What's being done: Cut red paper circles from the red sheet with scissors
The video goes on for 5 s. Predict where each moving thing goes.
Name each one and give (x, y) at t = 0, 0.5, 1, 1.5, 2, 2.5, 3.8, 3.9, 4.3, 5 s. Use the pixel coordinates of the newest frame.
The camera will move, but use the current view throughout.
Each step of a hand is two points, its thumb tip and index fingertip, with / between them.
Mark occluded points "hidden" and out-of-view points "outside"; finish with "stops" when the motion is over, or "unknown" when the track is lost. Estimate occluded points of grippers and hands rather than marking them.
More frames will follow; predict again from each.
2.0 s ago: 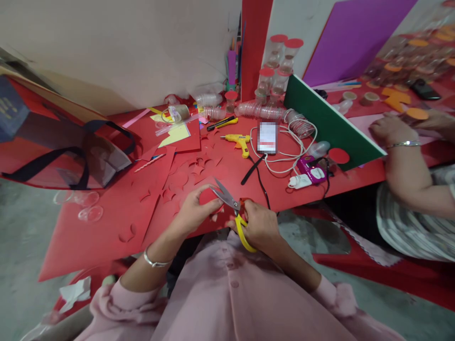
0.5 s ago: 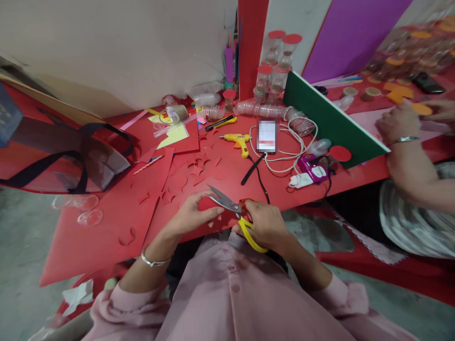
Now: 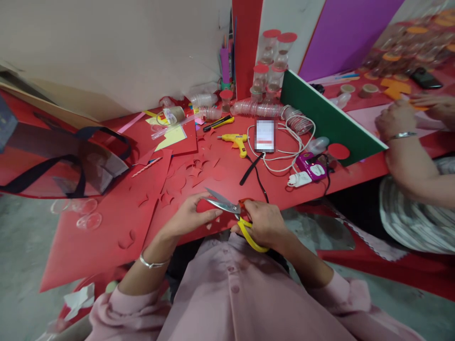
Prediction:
yellow and red handled scissors: (238, 211) (237, 212) (237, 211) (238, 210) (229, 158) (220, 150) (225, 148) (226, 146) (224, 147) (213, 162)
red paper circle: (205, 206) (205, 206) (206, 205) (206, 205) (204, 175) (201, 171) (202, 165) (204, 166) (204, 166) (185, 164)
left hand: (223, 210)/(221, 207) (223, 210)/(220, 208) (223, 210)/(219, 207) (223, 210)/(218, 205) (216, 178)/(211, 173) (211, 169)/(207, 166) (206, 164)/(207, 168) (207, 165)/(208, 168) (207, 165)/(207, 169) (188, 161)/(187, 166)
right hand: (231, 224)/(240, 205) (231, 226)/(240, 208) (229, 225)/(240, 208) (231, 224)/(242, 209) (214, 172)/(220, 175) (205, 167)/(209, 163) (207, 160)/(214, 160) (208, 156)/(214, 161) (207, 156)/(214, 162) (204, 168)/(217, 169)

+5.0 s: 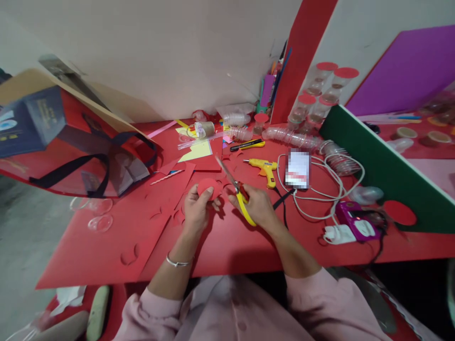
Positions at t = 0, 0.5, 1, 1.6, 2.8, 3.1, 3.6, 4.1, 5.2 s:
yellow and red handled scissors: (237, 191) (233, 198) (229, 205) (228, 205) (229, 204) (229, 205) (248, 184) (250, 185) (263, 179)
red paper circle: (208, 189) (200, 189) (200, 190) (200, 191) (200, 191) (201, 191) (220, 199) (226, 204) (235, 196)
left hand: (213, 187)/(210, 190) (204, 187)/(204, 189) (204, 187)/(204, 192) (205, 189)/(204, 191) (206, 189)/(204, 193) (206, 188)/(205, 193) (225, 197)/(226, 197) (238, 212)/(235, 193) (235, 208)/(229, 187)
right hand: (227, 196)/(241, 199) (235, 200)/(230, 218) (226, 207)/(225, 223) (225, 209)/(225, 225) (226, 209)/(228, 225) (226, 207)/(229, 226) (229, 196)/(235, 201) (231, 200)/(235, 196) (238, 190)/(244, 187)

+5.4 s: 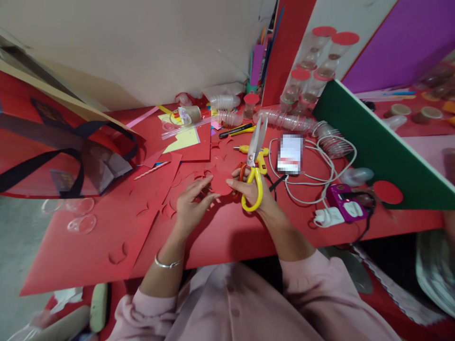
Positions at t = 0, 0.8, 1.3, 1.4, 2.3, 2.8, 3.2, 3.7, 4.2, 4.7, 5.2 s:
yellow and red handled scissors: (252, 167) (245, 169) (246, 169) (245, 169) (251, 168) (253, 167) (253, 166) (250, 167) (244, 171) (257, 189) (279, 218)
red paper circle: (223, 184) (222, 189) (223, 189) (223, 189) (223, 188) (222, 185) (222, 184) (220, 184) (217, 189) (221, 207) (237, 228)
left hand: (219, 194)/(214, 176) (217, 191)/(216, 177) (214, 189)/(214, 180) (215, 190)/(215, 180) (224, 193)/(217, 179) (221, 192)/(214, 176) (219, 191)/(211, 177) (216, 189)/(210, 180) (210, 188)/(207, 179) (225, 209)/(222, 192) (239, 230)/(233, 213)
right hand: (226, 180)/(233, 177) (221, 188)/(229, 183) (223, 188)/(229, 182) (223, 188)/(229, 182) (224, 182)/(232, 178) (225, 181)/(233, 177) (226, 179)/(234, 176) (224, 181)/(233, 177) (219, 188)/(229, 182) (224, 205)/(236, 197) (241, 231)/(250, 224)

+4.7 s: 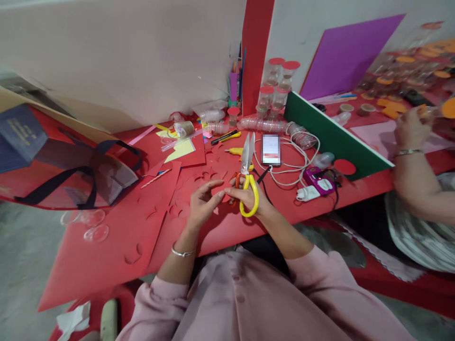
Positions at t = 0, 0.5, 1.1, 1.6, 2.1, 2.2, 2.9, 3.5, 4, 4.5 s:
yellow and red handled scissors: (246, 174) (267, 193) (275, 198) (275, 203) (272, 207) (273, 206) (270, 227) (262, 238) stops
red paper circle: (221, 193) (235, 206) (242, 209) (242, 214) (241, 218) (242, 217) (228, 219) (231, 223) stops
left hand: (224, 193)/(220, 182) (237, 208)/(231, 196) (244, 211)/(238, 199) (244, 213)/(239, 204) (242, 215)/(238, 209) (241, 214)/(236, 209) (229, 214)/(226, 215) (234, 218)/(231, 217) stops
right hand: (223, 189)/(232, 185) (239, 205)/(245, 202) (247, 208)/(251, 208) (246, 215)/(252, 211) (245, 218)/(251, 214) (245, 218)/(250, 213) (260, 233)/(261, 241) (264, 248)/(262, 259) (268, 245)/(265, 258) (266, 243)/(268, 255)

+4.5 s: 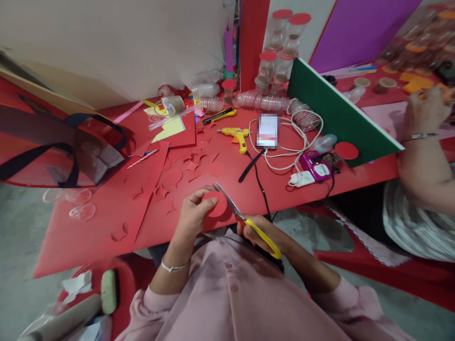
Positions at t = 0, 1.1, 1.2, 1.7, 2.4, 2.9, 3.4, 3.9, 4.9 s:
yellow and red handled scissors: (242, 218) (244, 221) (244, 222) (258, 196) (240, 180) (232, 184) (224, 175) (215, 168) (215, 168)
red paper circle: (215, 204) (214, 211) (215, 212) (223, 202) (217, 198) (194, 185) (199, 179) stops
left hand: (217, 199)/(215, 201) (218, 208)/(214, 211) (219, 209)/(220, 207) (225, 199)/(225, 204) (224, 210)/(217, 184) (199, 193)/(177, 168) (175, 192)/(172, 188) (206, 170)/(206, 165) (225, 156)/(220, 161)
right hand: (245, 226)/(250, 238) (243, 230)/(250, 242) (243, 231)/(251, 243) (236, 209)/(243, 212) (221, 196)/(227, 191) (224, 190)/(236, 196) (225, 181)/(236, 177) (231, 153)/(236, 151) (245, 141)/(245, 136)

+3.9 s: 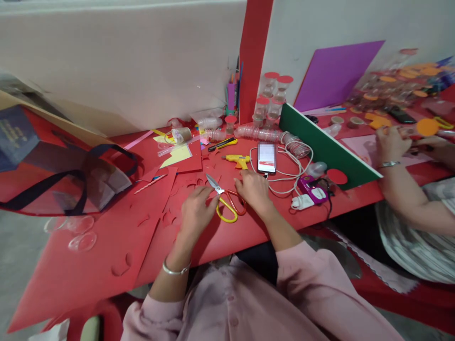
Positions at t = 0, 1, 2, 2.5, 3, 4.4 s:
yellow and red handled scissors: (221, 193) (221, 193) (221, 193) (221, 194) (219, 179) (188, 152)
left hand: (216, 196)/(215, 190) (231, 181)/(226, 185) (208, 190)/(207, 183) (199, 198)/(198, 191) (197, 182)/(197, 181) (180, 171)/(182, 159)
right hand: (237, 179)/(241, 177) (247, 167)/(247, 163) (228, 181)/(223, 173) (231, 204)/(226, 193) (227, 193)/(225, 176) (186, 178)/(188, 169)

